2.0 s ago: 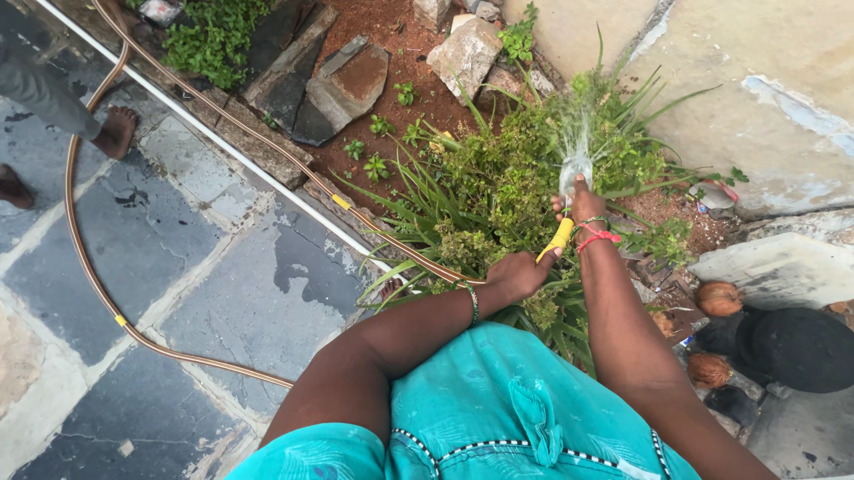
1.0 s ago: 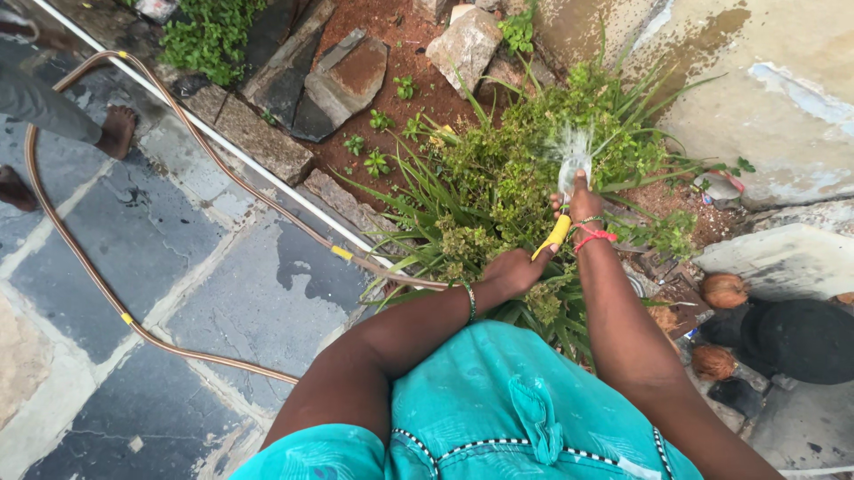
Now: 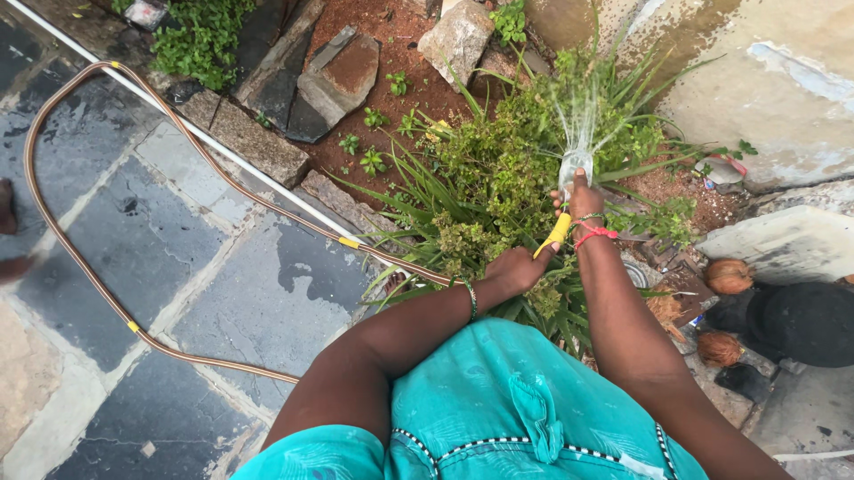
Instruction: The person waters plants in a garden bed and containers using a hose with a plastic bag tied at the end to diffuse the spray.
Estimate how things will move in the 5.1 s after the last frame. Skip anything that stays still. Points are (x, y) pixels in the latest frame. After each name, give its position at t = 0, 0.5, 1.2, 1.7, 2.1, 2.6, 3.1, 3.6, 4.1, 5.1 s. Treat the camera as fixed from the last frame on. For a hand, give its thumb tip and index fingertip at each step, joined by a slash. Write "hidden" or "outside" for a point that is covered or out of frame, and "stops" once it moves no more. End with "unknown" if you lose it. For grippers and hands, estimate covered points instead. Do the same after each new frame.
garden hose with yellow tape and clear plastic sprinkler end: (558, 232) (553, 237) (559, 252) (553, 250) (553, 243) (569, 252) (574, 271) (577, 281) (576, 287) (583, 298)
left hand: (556, 246)/(530, 273) (552, 250)/(527, 281) (561, 262)/(531, 292) (557, 262)/(533, 300) (556, 254)/(532, 293) (571, 265)/(544, 293) (578, 282)/(562, 311) (585, 292)/(579, 324) (588, 294)/(586, 321) (592, 304)/(591, 342)
right hand: (580, 169)/(566, 185) (564, 178)/(555, 191) (572, 204)/(563, 217) (547, 203)/(539, 216) (556, 193)/(545, 204) (578, 197)/(566, 209) (561, 213)/(555, 229) (546, 229)/(547, 254) (531, 239)/(537, 257) (551, 245)/(553, 267)

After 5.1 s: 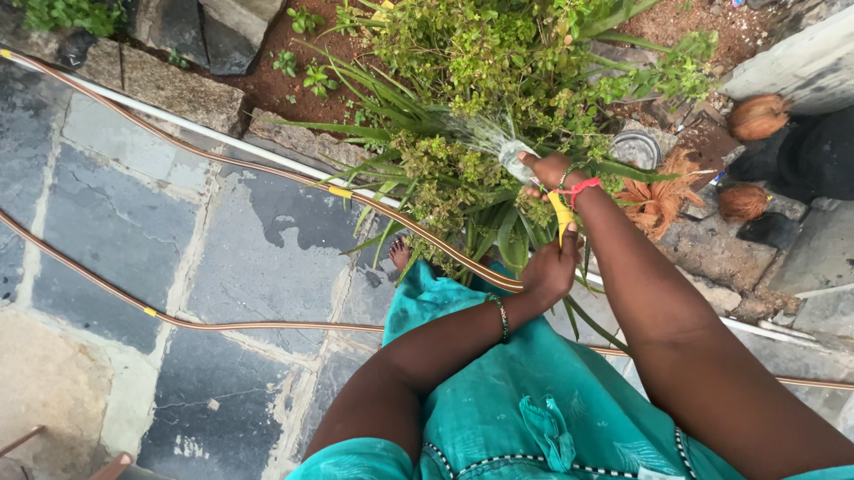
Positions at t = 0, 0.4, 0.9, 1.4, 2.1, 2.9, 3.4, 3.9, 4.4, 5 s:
garden hose with yellow tape and clear plastic sprinkler end: (563, 215) (557, 217) (560, 221) (537, 209) (513, 211) (491, 227) (486, 229) (475, 226) (452, 214) (459, 219)
left hand: (572, 226)/(577, 264) (563, 224)/(571, 252) (568, 227)/(570, 263) (547, 216)/(547, 239) (517, 209)/(520, 232) (493, 246)/(492, 253) (479, 240)/(482, 249) (465, 240)/(468, 253) (437, 229)/(442, 232) (433, 235)/(440, 240)
right hand: (519, 156)/(527, 180) (513, 149)/(528, 180) (517, 157)/(533, 186) (493, 140)/(515, 168) (486, 156)/(498, 176) (483, 178)/(485, 192) (490, 184)/(491, 201) (482, 176)/(484, 194) (451, 163)/(459, 171) (458, 170)/(463, 178)

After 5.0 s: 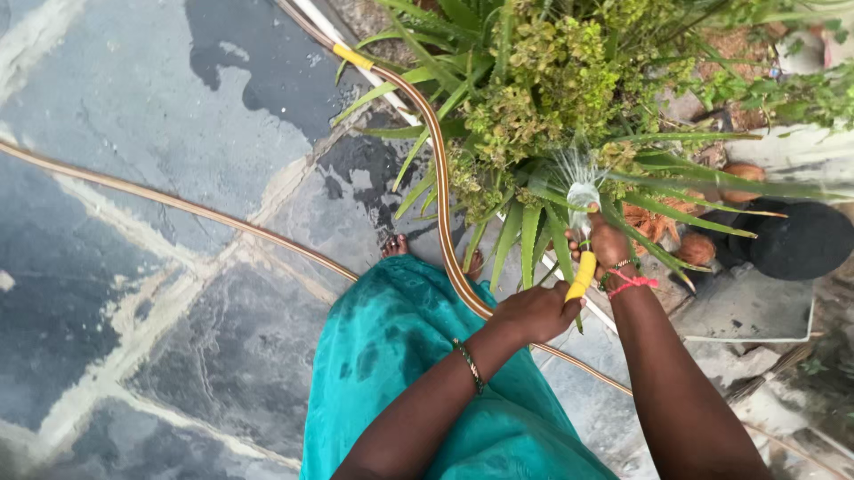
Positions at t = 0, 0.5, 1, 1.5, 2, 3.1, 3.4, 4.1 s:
garden hose with yellow tape and clear plastic sprinkler end: (583, 275) (594, 301) (596, 293) (589, 302) (584, 317) (582, 325) (585, 318) (596, 305)
left hand: (580, 300)/(562, 295) (597, 342)/(580, 330) (604, 343)/(590, 318) (595, 348)/(577, 331) (587, 357)/(572, 344) (587, 359)/(569, 353) (592, 354)/(573, 343) (606, 348)/(582, 342)
right hand: (593, 206)/(581, 212) (599, 227)/(584, 236) (595, 220)/(584, 226) (593, 222)/(578, 235) (600, 236)/(583, 250) (601, 245)/(582, 257) (605, 237)/(586, 247) (631, 220)/(607, 231)

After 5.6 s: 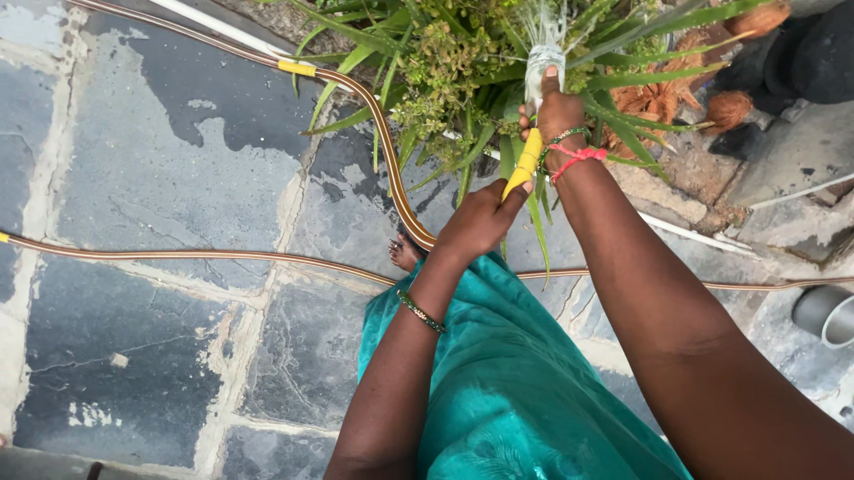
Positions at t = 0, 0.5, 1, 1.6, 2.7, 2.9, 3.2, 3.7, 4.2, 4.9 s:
garden hose with yellow tape and clear plastic sprinkler end: (526, 161) (527, 157) (524, 159) (510, 148) (408, 76) (386, 48) (329, 0) outside outside outside
left hand: (527, 186)/(512, 202) (531, 183)/(512, 206) (526, 206)/(516, 201) (505, 191)/(494, 191) (361, 115)/(365, 134) (330, 88)/(342, 116) (278, 44)/(300, 74) (246, 8)/(275, 42) outside outside
right hand: (550, 64)/(534, 97) (555, 50)/(534, 80) (549, 26)/(539, 67) (522, 26)/(521, 50) outside/(447, 6) outside outside outside outside outside

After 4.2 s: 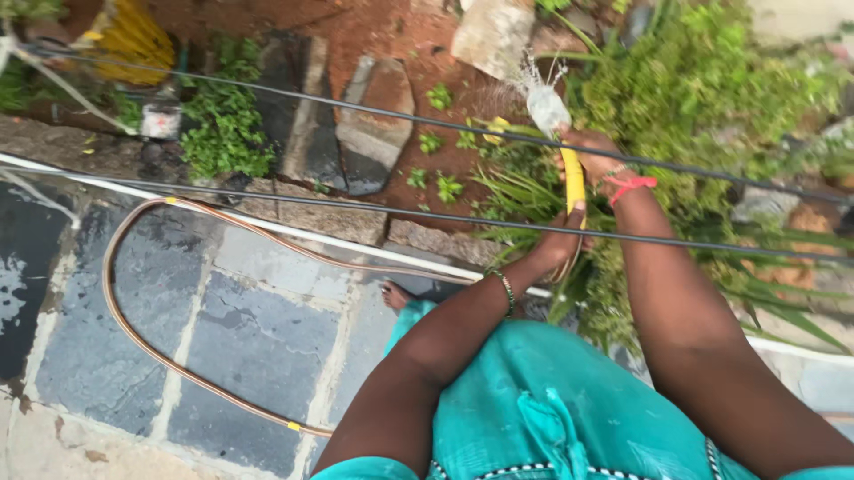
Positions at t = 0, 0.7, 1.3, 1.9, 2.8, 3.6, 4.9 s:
garden hose with yellow tape and clear plastic sprinkler end: (574, 180) (475, 89) (373, 96) (312, 101) (314, 67) (304, 34) outside
left hand: (581, 203)/(587, 223) (486, 106)/(497, 121) (363, 76)/(371, 69) (298, 90)/(318, 89) (278, 18)/(299, 25) (265, 29)/(289, 32) (294, 35)/(292, 29)
right hand: (563, 129)/(558, 144) (442, 26)/(448, 44) (321, 26)/(331, 34) (302, 110)/(295, 75) (498, 134)/(511, 131) outside outside

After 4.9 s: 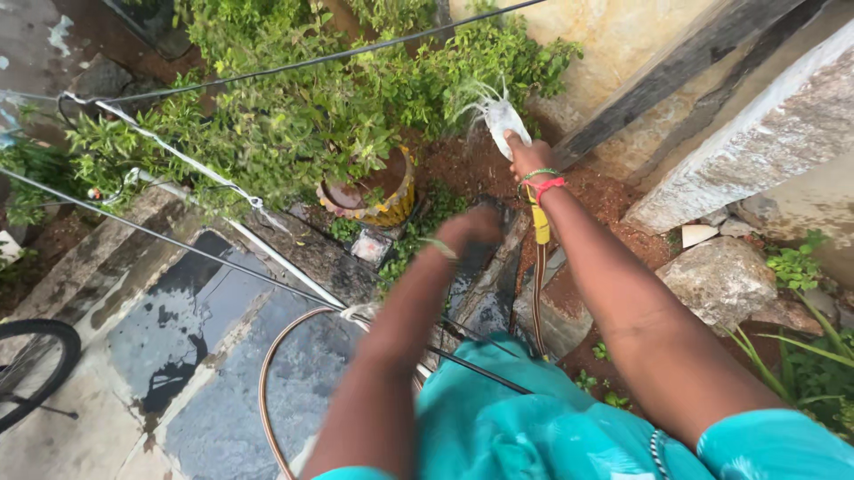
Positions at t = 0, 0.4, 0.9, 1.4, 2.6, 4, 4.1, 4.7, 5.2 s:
garden hose with yellow tape and clear plastic sprinkler end: (539, 221) (550, 216) (565, 208) (568, 218) (577, 214) (537, 214) (536, 216) (534, 223) (535, 234)
left hand: (505, 242)/(498, 231) (564, 238)/(559, 245) (577, 224)/(582, 235) (576, 229)/(577, 242) (585, 230)/(578, 243) (560, 222)/(540, 214) (559, 223)/(540, 216) (558, 231)/(529, 214) (564, 239)/(530, 219)
right hand: (504, 133)/(513, 162) (520, 129)/(521, 155) (529, 122)/(534, 143) (539, 126)/(543, 151) (564, 126)/(577, 143) (456, 149)/(481, 146) (456, 148)/(483, 143) (456, 153)/(483, 149) (457, 164)/(483, 160)

